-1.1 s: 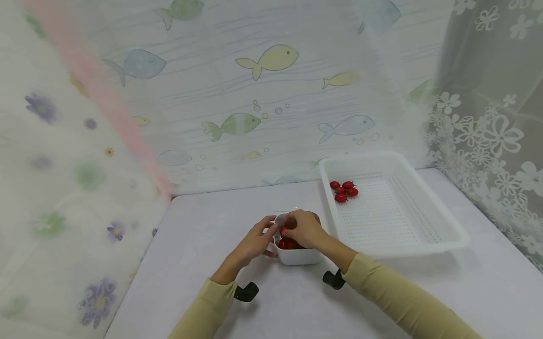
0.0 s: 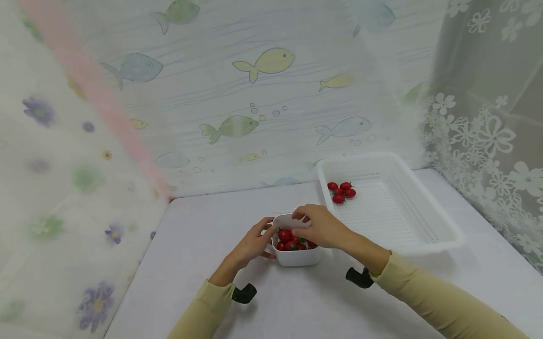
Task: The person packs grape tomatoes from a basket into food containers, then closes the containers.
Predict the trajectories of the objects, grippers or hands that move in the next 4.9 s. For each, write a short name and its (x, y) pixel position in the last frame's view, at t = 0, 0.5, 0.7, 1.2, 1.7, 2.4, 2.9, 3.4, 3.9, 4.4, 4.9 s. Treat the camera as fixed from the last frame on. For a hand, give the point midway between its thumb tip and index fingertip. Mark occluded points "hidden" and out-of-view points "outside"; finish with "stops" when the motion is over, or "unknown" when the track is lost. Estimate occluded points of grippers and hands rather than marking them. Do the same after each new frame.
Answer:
right hand: (290, 225) (316, 215) (323, 212) (344, 192) (350, 186) (347, 189) (344, 196) (346, 197) (344, 190) (345, 187) (339, 190)

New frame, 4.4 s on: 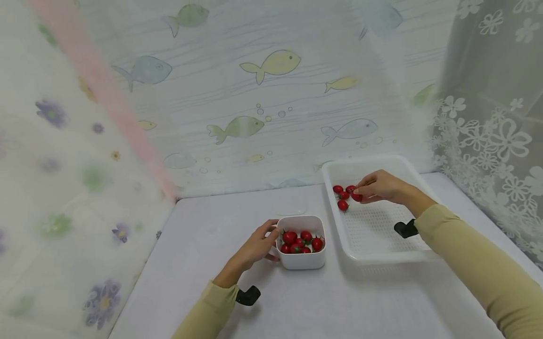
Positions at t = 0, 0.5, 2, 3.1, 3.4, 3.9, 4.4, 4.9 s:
red grape tomato: (356, 196) (350, 197) (325, 220) (305, 233) (301, 234) stops
right hand: (352, 191) (346, 193) (321, 218) (297, 233) (296, 234) (293, 233) (294, 233) (297, 234)

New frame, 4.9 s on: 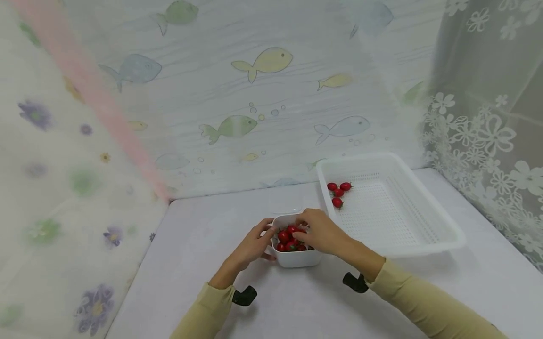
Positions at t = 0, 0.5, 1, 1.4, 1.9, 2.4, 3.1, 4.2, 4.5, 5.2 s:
red grape tomato: (337, 202) (337, 202) (337, 202) (337, 202) (337, 202) (337, 202) (337, 202) (350, 196) stops
right hand: (292, 231) (320, 209) (341, 192) (347, 190) (345, 189) (342, 196) (334, 201) (343, 194) (349, 191) (349, 195)

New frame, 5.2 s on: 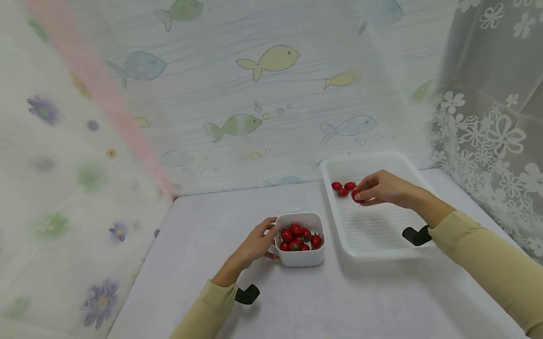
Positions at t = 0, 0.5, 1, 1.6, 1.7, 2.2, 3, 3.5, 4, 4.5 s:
red grape tomato: (357, 196) (352, 203) (343, 212) (325, 221) (321, 224) (309, 234) (304, 237) (308, 240) stops
right hand: (353, 195) (348, 203) (339, 213) (321, 222) (317, 226) (302, 237) (294, 237) (300, 224) (329, 196) (351, 177)

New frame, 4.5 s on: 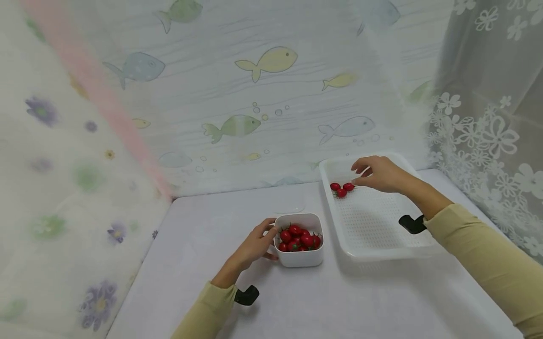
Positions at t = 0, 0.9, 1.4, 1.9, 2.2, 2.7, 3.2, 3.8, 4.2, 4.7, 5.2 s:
red grape tomato: (341, 193) (341, 193) (341, 193) (341, 193) (342, 196) (344, 207) (344, 204) (349, 199) stops
right hand: (349, 178) (351, 182) (345, 189) (339, 193) (339, 197) (337, 206) (338, 201) (342, 196) stops

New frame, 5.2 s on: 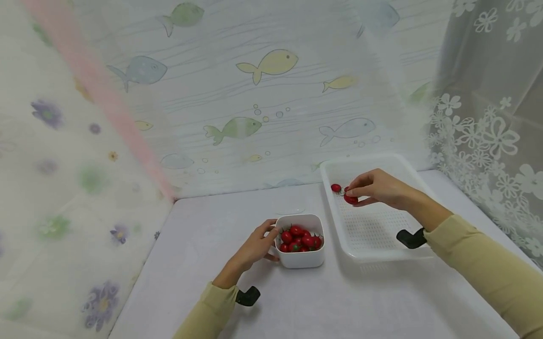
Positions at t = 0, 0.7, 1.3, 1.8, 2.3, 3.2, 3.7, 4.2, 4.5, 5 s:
red grape tomato: (350, 198) (339, 210) (318, 226) (303, 231) (298, 234) stops
right hand: (345, 195) (333, 207) (311, 223) (294, 232) (291, 237) (325, 219) (354, 195) (361, 182) (359, 182) (356, 184)

